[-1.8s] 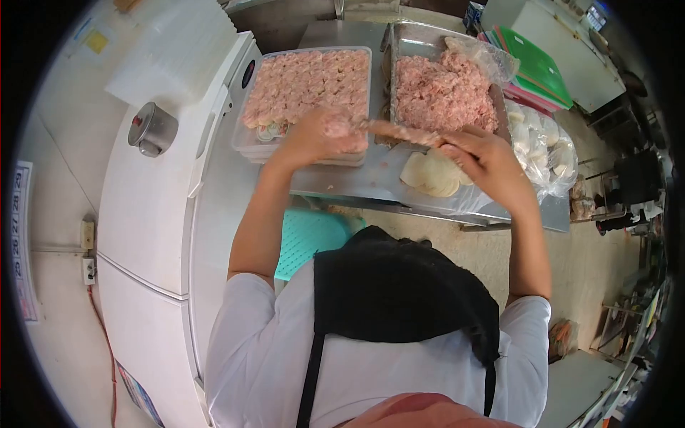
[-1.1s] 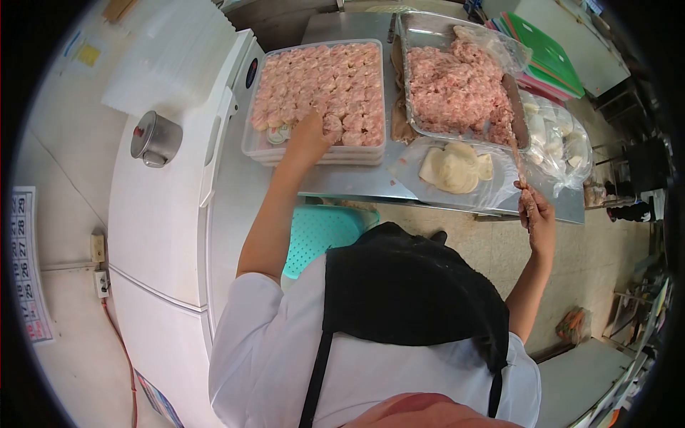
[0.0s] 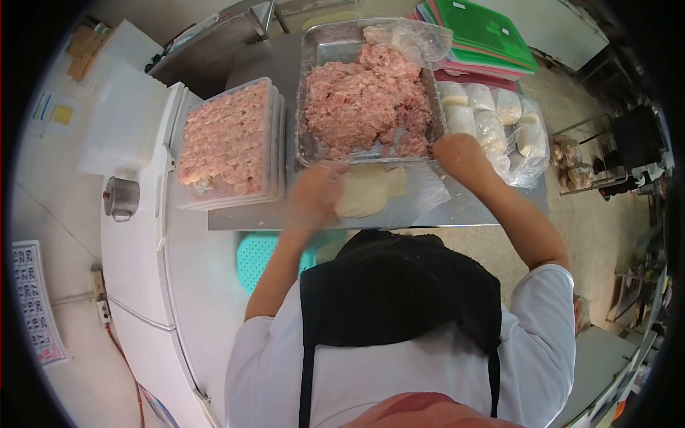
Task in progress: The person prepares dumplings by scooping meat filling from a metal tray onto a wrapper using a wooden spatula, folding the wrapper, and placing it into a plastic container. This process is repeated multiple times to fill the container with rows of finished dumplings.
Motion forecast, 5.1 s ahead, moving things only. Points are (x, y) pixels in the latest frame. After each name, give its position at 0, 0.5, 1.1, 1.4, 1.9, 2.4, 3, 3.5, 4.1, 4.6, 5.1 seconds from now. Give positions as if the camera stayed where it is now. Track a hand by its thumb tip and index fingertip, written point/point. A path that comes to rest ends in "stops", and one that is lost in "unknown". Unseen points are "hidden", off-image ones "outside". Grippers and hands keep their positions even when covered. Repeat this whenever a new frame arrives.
wooden spatula: hidden hidden hidden hidden (361, 132) (392, 102) (388, 118) (407, 109) (428, 100) (407, 99) (417, 103)
meat dumpling in round wrapper: (362, 190) (394, 181) (313, 154) (285, 148) (300, 137) (363, 116) (344, 107) (365, 106) (384, 88) (357, 102) (378, 101)
left hand: (344, 180)/(343, 170) (400, 188)/(400, 182) (301, 145)/(310, 135) (274, 151)/(286, 147) (293, 127)/(304, 119) (348, 107)/(360, 101) (304, 96)/(338, 83) (327, 83)/(352, 71) (397, 104)/(378, 55) (369, 113)/(353, 95) (393, 117)/(379, 92)
right hand: (443, 153)/(447, 155) (447, 150)/(448, 151) (436, 151)/(439, 154) (382, 143)/(387, 145) (373, 136)/(380, 147) (373, 110)/(387, 103) (407, 133)/(403, 122) (440, 131)/(433, 112) (460, 114)/(452, 119) (438, 108)/(431, 96) (451, 114)/(439, 109)

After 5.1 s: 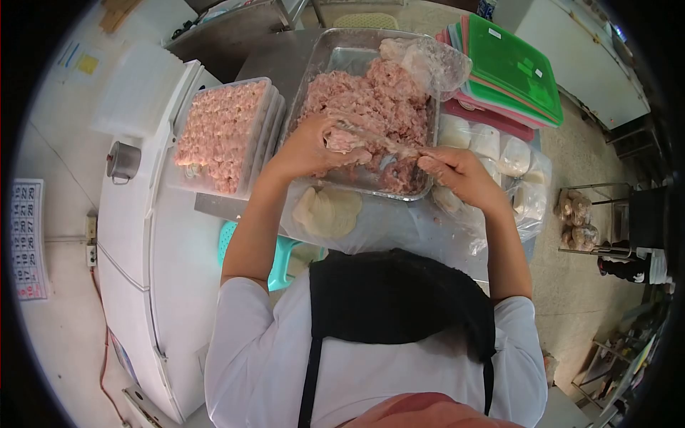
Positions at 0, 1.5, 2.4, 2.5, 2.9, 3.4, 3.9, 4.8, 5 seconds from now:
wooden spatula: (392, 146) (229, 194) (313, 214) (318, 217) (334, 218) (346, 202) (338, 203) (308, 208) (303, 209)
meat dumpling in round wrapper: (342, 139) (202, 185) (197, 180) (204, 178) (204, 180) (197, 175) stops
left hand: (358, 157)/(355, 125) (211, 206)/(216, 178) (196, 188)/(197, 166) (203, 185)/(202, 154) (201, 186)/(205, 159) (191, 183)/(195, 170) (198, 180)/(205, 162) (201, 173)/(205, 147) (200, 180)/(205, 154)
right hand: (425, 165)/(416, 156) (239, 214)/(252, 196) (317, 243)/(323, 236) (320, 244)/(325, 237) (340, 247)/(343, 240) (356, 231)/(360, 225) (346, 226)/(350, 219) (314, 233)/(319, 226) (310, 237)/(316, 228)

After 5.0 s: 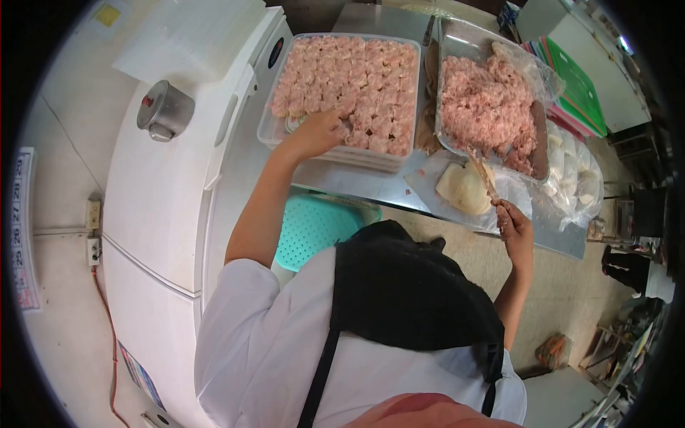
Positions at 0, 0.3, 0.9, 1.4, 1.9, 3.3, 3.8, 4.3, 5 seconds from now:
wooden spatula: (486, 182) (490, 194) (490, 201) (496, 198) (514, 170) (523, 167) (527, 168) (481, 148) (532, 131)
meat dumpling in round wrapper: (341, 127) (341, 129) (341, 132) (326, 121) hidden hidden hidden hidden hidden
meat dumpling in round wrapper: hidden hidden hidden hidden hidden (493, 191) (504, 173) (497, 181) (509, 104)
left hand: (341, 134)/(348, 102) (346, 136)/(343, 104) (335, 134)/(350, 108) (326, 124)/(328, 122) (326, 118)/(322, 108) (498, 188)/(497, 183) (502, 164)/(502, 161) (499, 168)/(499, 167) (490, 76)/(503, 79)
right hand: (500, 209)/(495, 202) (500, 219)/(496, 214) (502, 230)/(499, 222) (508, 226)/(502, 219) (525, 198)/(522, 189) (539, 182)/(536, 181) (541, 176)/(542, 180) (498, 156)/(500, 159) (536, 144)/(533, 133)

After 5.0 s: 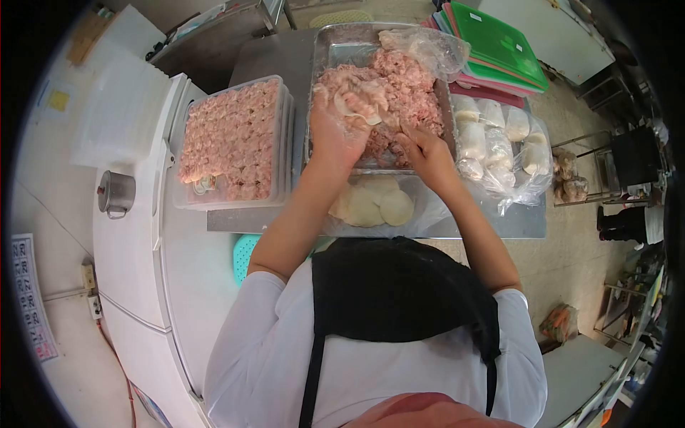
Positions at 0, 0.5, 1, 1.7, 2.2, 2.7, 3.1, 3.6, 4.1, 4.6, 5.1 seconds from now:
wooden spatula: (394, 124) (400, 122) (409, 126) (406, 114) (399, 120) (406, 116) (418, 121) (428, 116) (414, 124) (425, 141) (404, 132)
meat dumpling in round wrapper: (359, 106) (354, 112) (356, 122) (364, 114) (350, 112) (355, 102) (372, 105) (387, 107) (375, 122) (382, 134) (328, 154)
left hand: (321, 89)/(347, 81) (334, 98)/(350, 90) (337, 109)/(353, 98) (351, 103)/(357, 94) (313, 94)/(344, 86) (365, 115)/(352, 69) (387, 128)/(379, 76) (412, 127)/(407, 97) (387, 133)/(376, 114) (406, 158)/(401, 127) (356, 180)/(348, 134)
right hand: (400, 139)/(399, 126) (423, 143)/(419, 128) (432, 142)/(428, 130) (428, 131)/(426, 119) (431, 134)/(423, 120) (433, 128)/(428, 132) (447, 130)/(437, 129) (460, 135)/(452, 123) (443, 136)/(437, 122) (458, 153)/(447, 142) (446, 149)/(442, 133)

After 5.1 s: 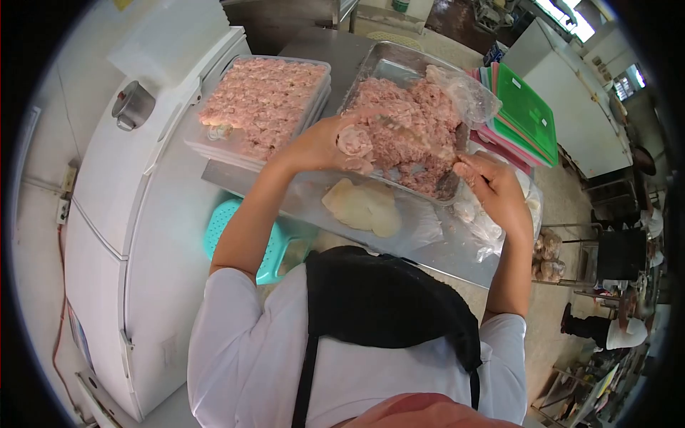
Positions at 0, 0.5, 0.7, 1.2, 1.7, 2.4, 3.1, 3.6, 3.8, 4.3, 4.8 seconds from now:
wooden spatula: (426, 144) (331, 150) (305, 152) (380, 185) (377, 205) (381, 208) (263, 139) (293, 116) (357, 130) (440, 165) hidden
meat dumpling in round wrapper: (354, 140) (300, 138) (276, 138) (220, 128) (242, 133) (241, 131) (244, 132) (244, 132) (244, 132) hidden hidden
left hand: (372, 168)/(378, 130) (303, 158)/(309, 130) (277, 163)/(285, 141) (217, 138)/(216, 117) (239, 137)/(235, 125) (228, 136)/(232, 125) (209, 127)/(213, 107) (231, 136)/(231, 124) (232, 132)/(232, 122) (336, 165)/(347, 154) (392, 223)/(397, 216)
right hand: (457, 170)/(457, 158) (360, 169)/(361, 153) (324, 169)/(333, 156) (382, 214)/(380, 208) (375, 234)/(375, 228) (378, 239)/(380, 232) (281, 157)/(283, 143) (315, 137)/(318, 124) (376, 158)/(378, 141) (453, 193)/(454, 183) (456, 196)/(456, 196)

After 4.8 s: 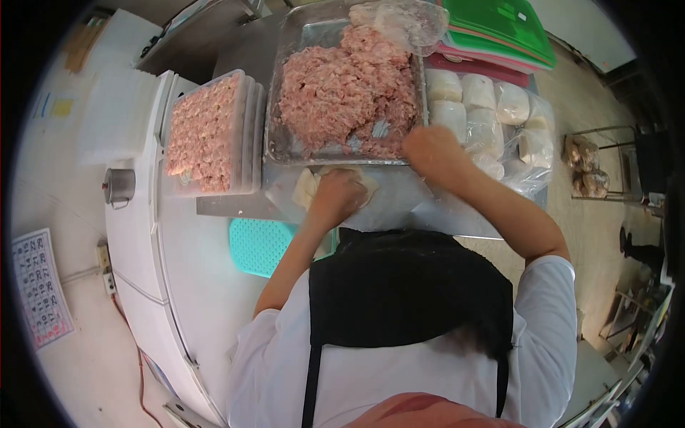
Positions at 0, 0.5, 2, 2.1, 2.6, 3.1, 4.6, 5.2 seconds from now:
wooden spatula: hidden hidden (326, 130) (333, 125) (341, 128) (372, 126) (380, 101) (242, 151)
meat dumpling in round wrapper: (359, 186) (325, 185) (287, 107) (287, 112) (302, 117) (324, 129) (302, 137) (208, 172)
left hand: (360, 201)/(362, 192) (319, 180)/(317, 173) (243, 98)/(288, 83) (245, 99)/(291, 85) (262, 99)/(297, 87) (350, 149)/(348, 99) (331, 149)/(315, 106) (224, 191)/(222, 159)
right hand: (416, 151)/(418, 151) (414, 140)/(417, 139) (334, 137)/(343, 135) (357, 147)/(365, 136) (377, 144)/(371, 123) (416, 144)/(405, 136) (432, 121)/(423, 107) (266, 168)/(268, 142)

